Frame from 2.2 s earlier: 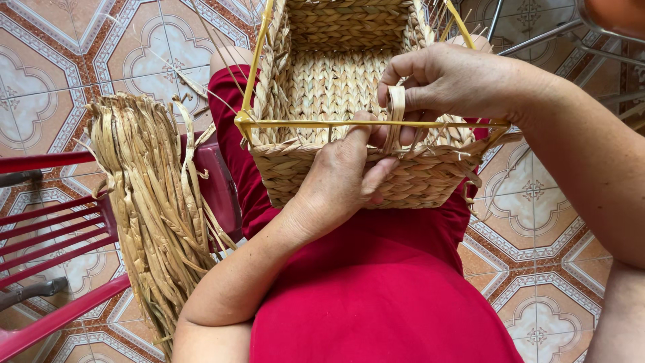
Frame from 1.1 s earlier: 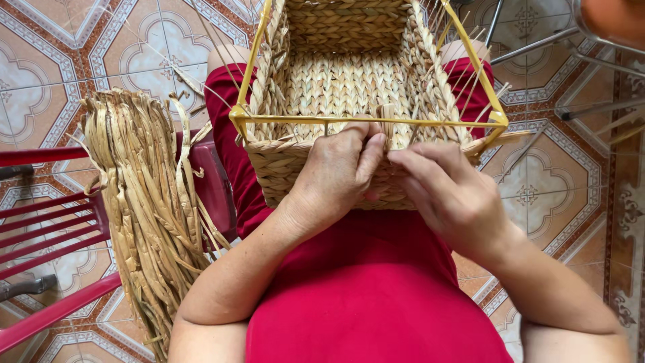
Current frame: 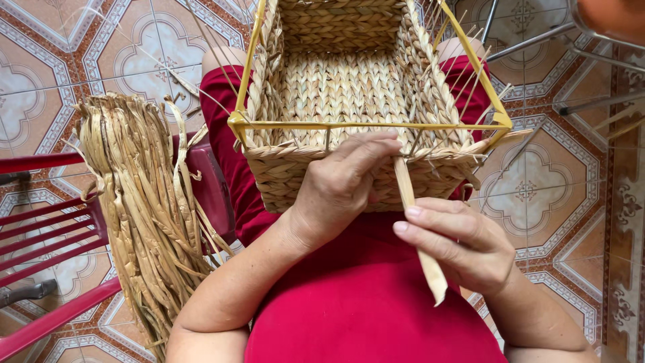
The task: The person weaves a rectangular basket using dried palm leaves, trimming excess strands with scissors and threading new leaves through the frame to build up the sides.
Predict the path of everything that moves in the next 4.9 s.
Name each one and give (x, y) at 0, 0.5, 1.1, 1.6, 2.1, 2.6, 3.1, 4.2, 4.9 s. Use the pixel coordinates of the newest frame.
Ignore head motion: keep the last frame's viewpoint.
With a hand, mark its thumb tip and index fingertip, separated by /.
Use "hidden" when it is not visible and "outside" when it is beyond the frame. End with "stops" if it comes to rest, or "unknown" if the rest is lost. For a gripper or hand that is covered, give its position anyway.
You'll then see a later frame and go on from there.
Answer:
short flat dried leaf strip: (418, 230) (398, 117) (394, 91) (402, 98) (389, 120) (390, 126) (398, 127) (408, 136) (407, 168)
left hand: (380, 159)/(395, 141) (374, 161)/(390, 135) (389, 150)/(380, 141) (399, 158)/(395, 150) (394, 167)/(375, 146) (395, 171)/(380, 139) (395, 166)/(393, 141) (406, 174)/(404, 173) (395, 150)/(398, 140)
right hand: (407, 237)/(404, 221) (411, 110)/(408, 84) (388, 86)/(392, 79) (405, 84)/(399, 72) (387, 110)/(384, 109) (389, 124)/(383, 121) (390, 139)/(387, 142) (405, 147)/(395, 138) (414, 170)/(414, 161)

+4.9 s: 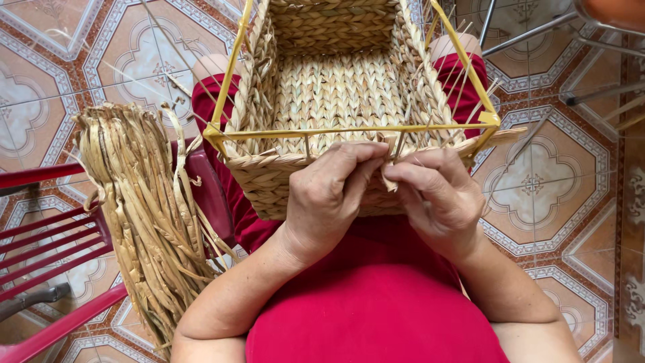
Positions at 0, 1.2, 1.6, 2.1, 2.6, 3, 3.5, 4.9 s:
rectangular woven basket with yellow frame: (341, 109) (328, 115) (329, 117) (331, 117) (328, 120) (329, 123) (325, 125) (322, 128)
short flat dried leaf strip: (389, 176) (384, 116) (376, 110) (384, 140) (381, 142) (384, 142) (384, 148) (405, 161)
left hand: (375, 159)/(377, 149) (383, 183)/(377, 152) (385, 160)/(380, 147) (380, 165)/(388, 157) (362, 172)/(386, 148) (357, 168)/(383, 153) (372, 173)/(390, 154) (361, 178)/(381, 158)
right hand: (398, 177)/(396, 169) (445, 198)/(450, 174) (432, 245)/(445, 238) (418, 175)/(424, 162) (413, 154)/(440, 149) (414, 163)/(425, 145) (407, 169)/(414, 171) (396, 185)/(413, 173)

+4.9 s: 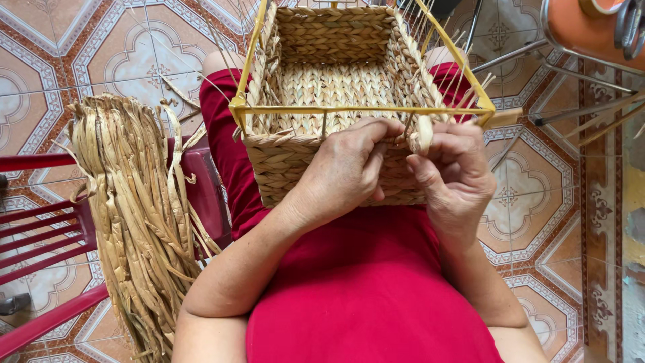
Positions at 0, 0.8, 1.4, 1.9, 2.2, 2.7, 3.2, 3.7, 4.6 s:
short flat dried leaf strip: (421, 135) (397, 168) (393, 148) (383, 143) (381, 143) hidden hidden hidden hidden
left hand: (383, 148)/(401, 131) (369, 150)/(365, 136) (371, 149)/(358, 137) (363, 148)/(356, 136) (355, 148)/(365, 126) (361, 112)/(375, 114) (367, 137)/(372, 136) (366, 140)/(373, 140) (347, 137)/(364, 134)
right hand: (412, 159)/(428, 146) (404, 167)/(412, 156) (403, 158)/(401, 146) (388, 164)/(376, 147) (390, 160)/(388, 145) (382, 142)/(391, 142) (389, 152)/(377, 133) (379, 140)/(387, 141) (407, 128)/(417, 106)

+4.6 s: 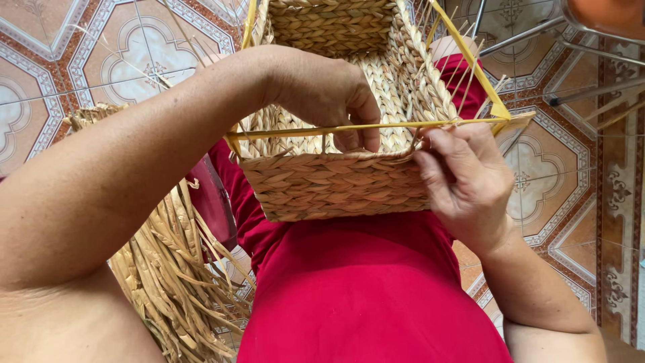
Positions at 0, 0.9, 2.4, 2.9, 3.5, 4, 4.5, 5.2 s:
long dried leaf strand: hidden hidden (181, 215) (142, 194) (362, 232) (412, 243) outside (495, 149)
left hand: (353, 157)/(371, 151) (378, 13)/(376, 3) (174, 173)/(153, 173) (128, 180)/(133, 178) (341, 232)/(339, 225) (392, 250)/(391, 242) (478, 184)/(487, 154) (480, 150)/(467, 144)
right hand: (417, 147)/(427, 126) (536, 131)/(538, 106) (543, 154)/(534, 155) (539, 173)/(522, 171) (506, 194)/(490, 171) (544, 195)/(513, 195) outside (501, 150)/(498, 137)

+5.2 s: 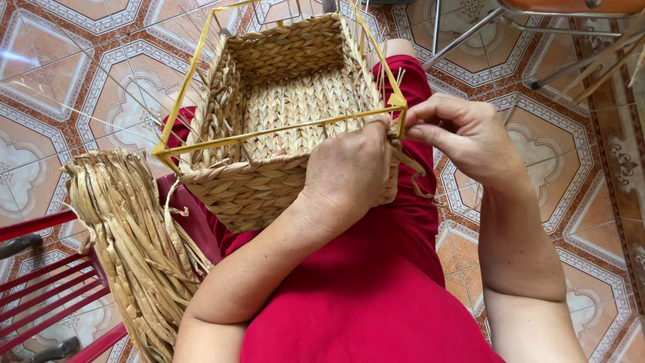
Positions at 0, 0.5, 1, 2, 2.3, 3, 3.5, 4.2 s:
rectangular woven basket with yellow frame: (287, 121) (287, 122) (287, 121) (315, 61) (293, 72) (267, 68) (277, 66) (261, 61)
long dried leaf strand: (405, 133) (442, 122) (427, 119) (185, 89) (207, 142) (205, 149) (231, 148) (222, 130)
thin dried leaf strand tail: (416, 182) (416, 182) (416, 182) (416, 182) (416, 182) (238, 125) (204, 65) (272, 22)
left hand: (387, 136)/(379, 132) (394, 133)/(392, 133) (405, 140)/(387, 150) (125, 57)/(135, 56) (146, 100)/(133, 84) (153, 97)/(151, 91) (172, 90)/(165, 88) (165, 92)/(161, 81)
right hand: (414, 133)/(408, 121) (430, 155)/(432, 144) (444, 92)/(443, 93) (419, 42)/(440, 19) (382, 80)/(410, 55) (159, 83)/(144, 71) (149, 91)/(134, 61) (183, 60)/(180, 56)

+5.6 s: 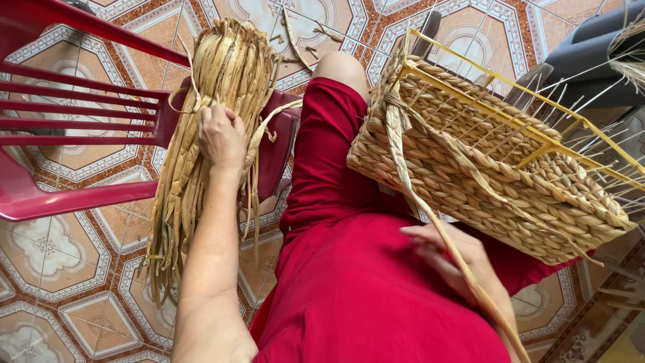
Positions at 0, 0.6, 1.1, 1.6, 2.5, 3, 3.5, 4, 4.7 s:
rectangular woven basket with yellow frame: (484, 156) (484, 156) (484, 156) (504, 169) (498, 159) stops
long dried leaf strand: (448, 247) (448, 247) (448, 247) (451, 207) (409, 178) (405, 174) (516, 212) (529, 113) (491, 202)
long dried leaf strand: (217, 116) (360, 186) (493, 260) (511, 245) (554, 210) (556, 213) (563, 215) (557, 213) (557, 214)
thin dried leaf strand tail: (484, 179) (484, 179) (484, 179) (484, 179) (497, 181) (494, 190) hidden hidden hidden
left hand: (237, 107)/(232, 109) (331, 191)/(341, 182) (335, 189)/(345, 176) (412, 110)/(412, 100) (386, 121)/(391, 117) (404, 106)/(402, 97) (407, 126)/(419, 118) (412, 111)/(413, 106) (410, 120)/(413, 112)
right hand: (420, 253)/(411, 230) (383, 212)/(380, 173) outside unknown

